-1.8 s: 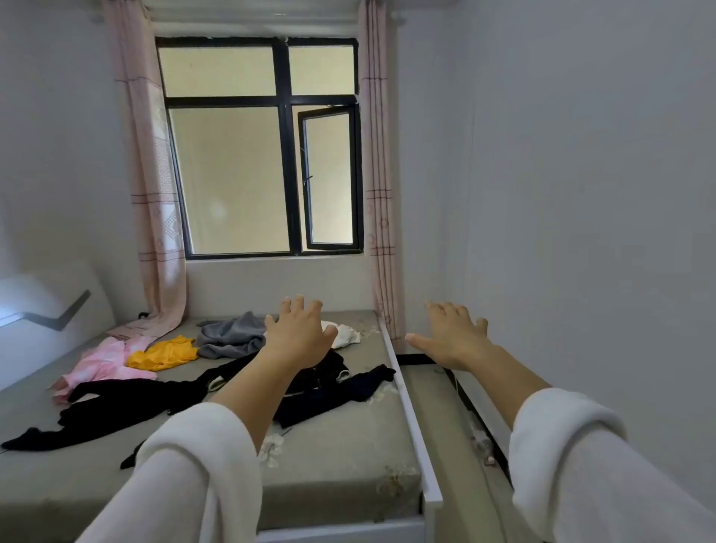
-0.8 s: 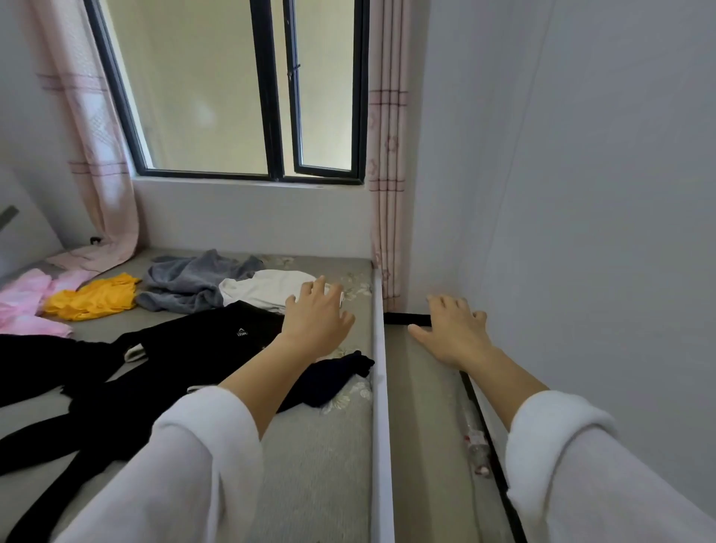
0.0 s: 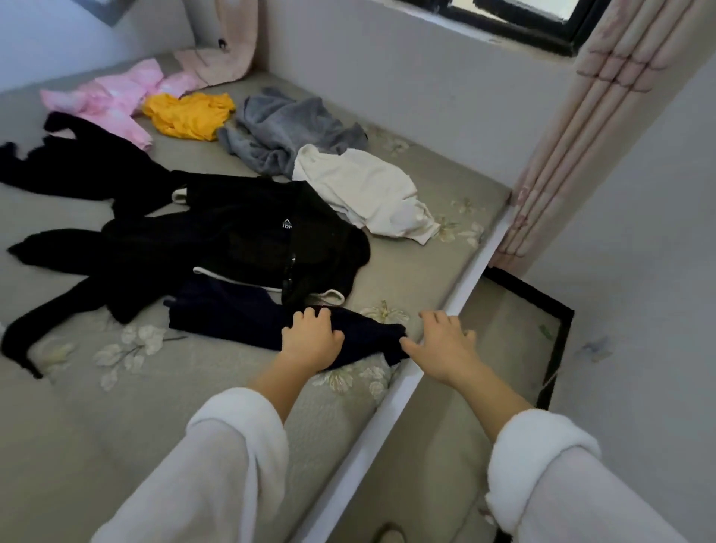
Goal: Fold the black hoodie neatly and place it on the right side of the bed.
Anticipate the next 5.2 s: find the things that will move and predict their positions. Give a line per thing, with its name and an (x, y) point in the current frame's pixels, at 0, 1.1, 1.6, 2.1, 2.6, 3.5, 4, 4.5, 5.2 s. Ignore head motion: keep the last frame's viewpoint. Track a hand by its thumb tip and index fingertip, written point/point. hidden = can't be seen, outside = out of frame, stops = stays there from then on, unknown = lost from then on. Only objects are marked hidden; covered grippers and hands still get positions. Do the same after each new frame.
black hoodie with cream hood: (268, 238) (268, 238) (280, 257) (298, 255) (291, 260) (266, 327) (256, 330) (298, 319) (292, 345)
left hand: (337, 329)/(327, 315) (304, 287)/(298, 277) (291, 221)/(299, 217) (334, 271)/(310, 291) (306, 278)/(315, 271) (298, 254)/(289, 265) (309, 287)/(317, 279) (332, 335)/(338, 320) (335, 394)/(321, 390)
right hand: (402, 333)/(419, 315) (348, 270)/(347, 257) (331, 201)/(324, 203) (369, 208)/(375, 201) (350, 215)/(339, 187) (316, 260)/(314, 262) (320, 238)/(294, 218) (390, 275)/(378, 279) (344, 295)/(352, 298)

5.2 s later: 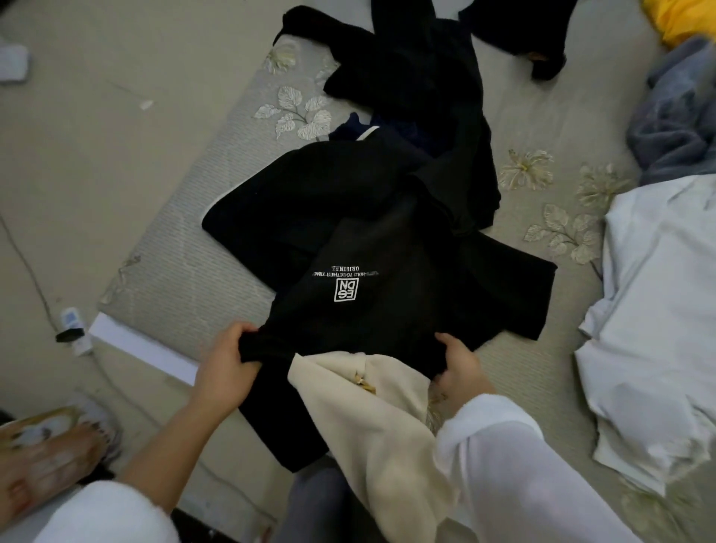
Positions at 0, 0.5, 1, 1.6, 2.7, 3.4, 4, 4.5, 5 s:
black hoodie with cream hood: (358, 280) (417, 224) (574, 183) outside (486, 253) (489, 267) (495, 236) (484, 240) (455, 296)
left hand: (259, 356)/(261, 335) (238, 287)/(269, 264) unknown
right hand: (427, 333)/(435, 346) outside unknown

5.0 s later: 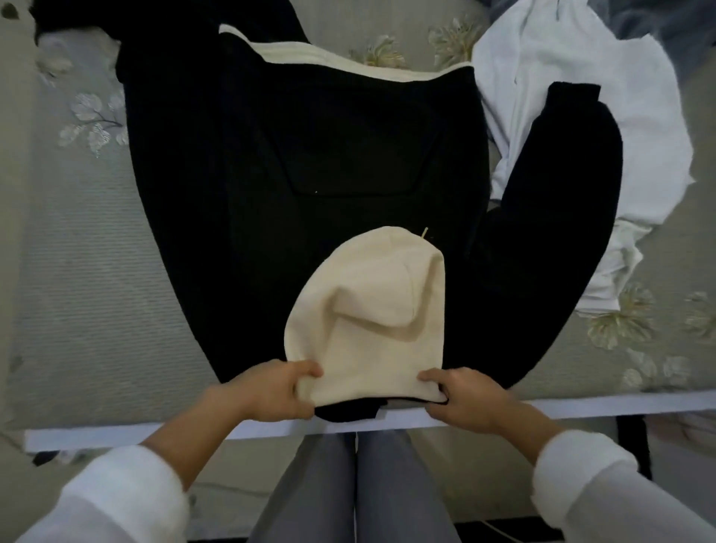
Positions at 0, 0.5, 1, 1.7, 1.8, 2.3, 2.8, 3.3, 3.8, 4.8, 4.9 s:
black hoodie with cream hood: (352, 230) (347, 224) (349, 214) (347, 214) (346, 209) (343, 192) (354, 182) (356, 188) (353, 195) (423, 200) (424, 199)
left hand: (312, 407)/(321, 371) (362, 277)/(359, 282) (362, 274)/(372, 242) (276, 115)/(262, 92) (270, 90)/(254, 60) (244, 44)/(241, 47) (267, 63)/(246, 34) (254, 83)/(225, 61) (348, 263)/(343, 227) (520, 328)/(505, 279) (517, 326)/(504, 275)
right hand: (426, 399)/(417, 368) (414, 266)/(408, 262) (407, 255)/(409, 237) (451, 151)/(462, 138) (449, 126)/(460, 108) (453, 78)/(464, 78) (480, 86)/(499, 65) (472, 117)/(495, 100) (441, 259)/(447, 228) (694, 237)/(680, 230) (686, 225)/(673, 215)

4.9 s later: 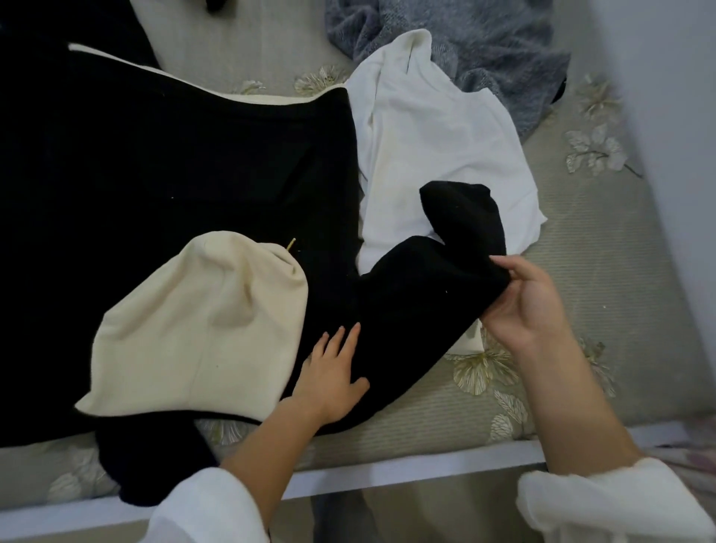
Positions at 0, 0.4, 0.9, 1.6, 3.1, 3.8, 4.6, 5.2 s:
black hoodie with cream hood: (213, 235) (191, 238) (204, 242) (197, 242) (94, 237) (149, 250) (170, 247) (178, 240)
left hand: (367, 373)/(355, 316) (359, 370)/(361, 317) (227, 355)/(243, 324) (177, 285)/(184, 246) outside (86, 363)/(93, 304) (91, 331)/(87, 283) (110, 321)/(109, 282)
right hand: (487, 260)/(479, 250) (348, 174)/(378, 107) (273, 299)/(272, 257) (227, 290)/(231, 250) (37, 347)/(29, 286) (141, 284)/(188, 243) (261, 204)/(264, 187) (204, 260)/(221, 227)

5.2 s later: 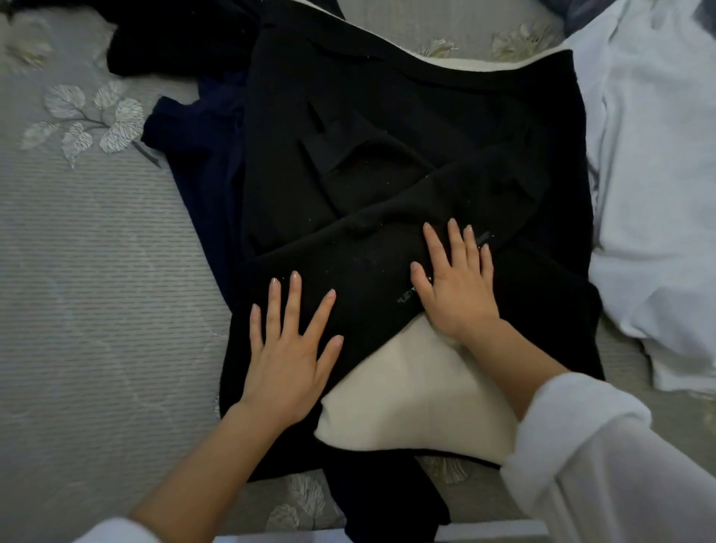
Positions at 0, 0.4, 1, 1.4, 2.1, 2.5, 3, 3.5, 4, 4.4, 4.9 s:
black hoodie with cream hood: (408, 241) (418, 262) (440, 266) (533, 382) (507, 455) (475, 343) (457, 315) (442, 318) (448, 319) (451, 317) (555, 426)
left hand: (336, 335)/(324, 286) (380, 440)/(374, 368) (334, 421)/(365, 379) outside (333, 483)/(385, 455) (349, 216)/(349, 203) (351, 208)/(347, 163) (384, 267)/(372, 227) (279, 332)/(217, 302) (284, 319)/(268, 319) (394, 359)/(407, 387)
right hand: (416, 263)/(430, 223) (496, 409)/(502, 352) (576, 433)/(561, 398) outside outside (660, 291)/(642, 252) (577, 222)/(589, 202) (512, 277)/(524, 235) (598, 373)/(615, 351) (606, 330)/(600, 339) outside/(712, 399)

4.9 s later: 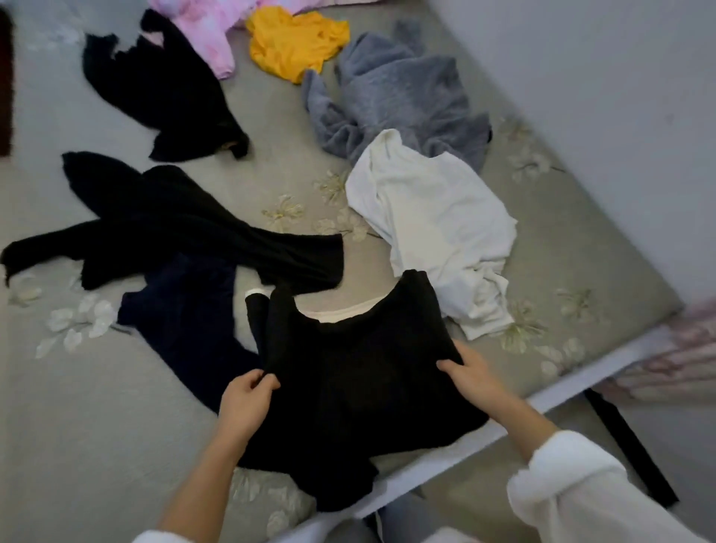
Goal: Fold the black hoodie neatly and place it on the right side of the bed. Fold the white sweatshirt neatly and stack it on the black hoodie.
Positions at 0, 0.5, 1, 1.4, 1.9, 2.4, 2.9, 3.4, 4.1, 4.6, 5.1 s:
black hoodie with cream hood: (369, 381) (533, 320) (637, 271) (616, 245) (590, 253) (601, 252) stops
white sweatshirt: (439, 224) (439, 224) (439, 224) (439, 224) (439, 224) (439, 224) (439, 224) (446, 263) (445, 362) (440, 343) (447, 362)
left hand: (275, 378)/(277, 385) (465, 273)/(462, 284) (603, 199)/(606, 208) (588, 182)/(578, 167) (573, 254)/(555, 223) (581, 270)/(582, 248) (465, 286)/(443, 276) (474, 308)/(476, 307) (439, 344)/(415, 343) (468, 365)/(491, 355) (424, 291)/(412, 262)
right hand: (439, 362)/(426, 340) (645, 355)/(639, 334) (708, 303)/(702, 290) (657, 298)/(658, 296) (640, 317)/(639, 331) (611, 298)/(625, 282) (517, 301)/(514, 296) (503, 252)/(496, 264) (510, 413)/(485, 411) (460, 332)/(453, 328) (475, 324)/(482, 328)

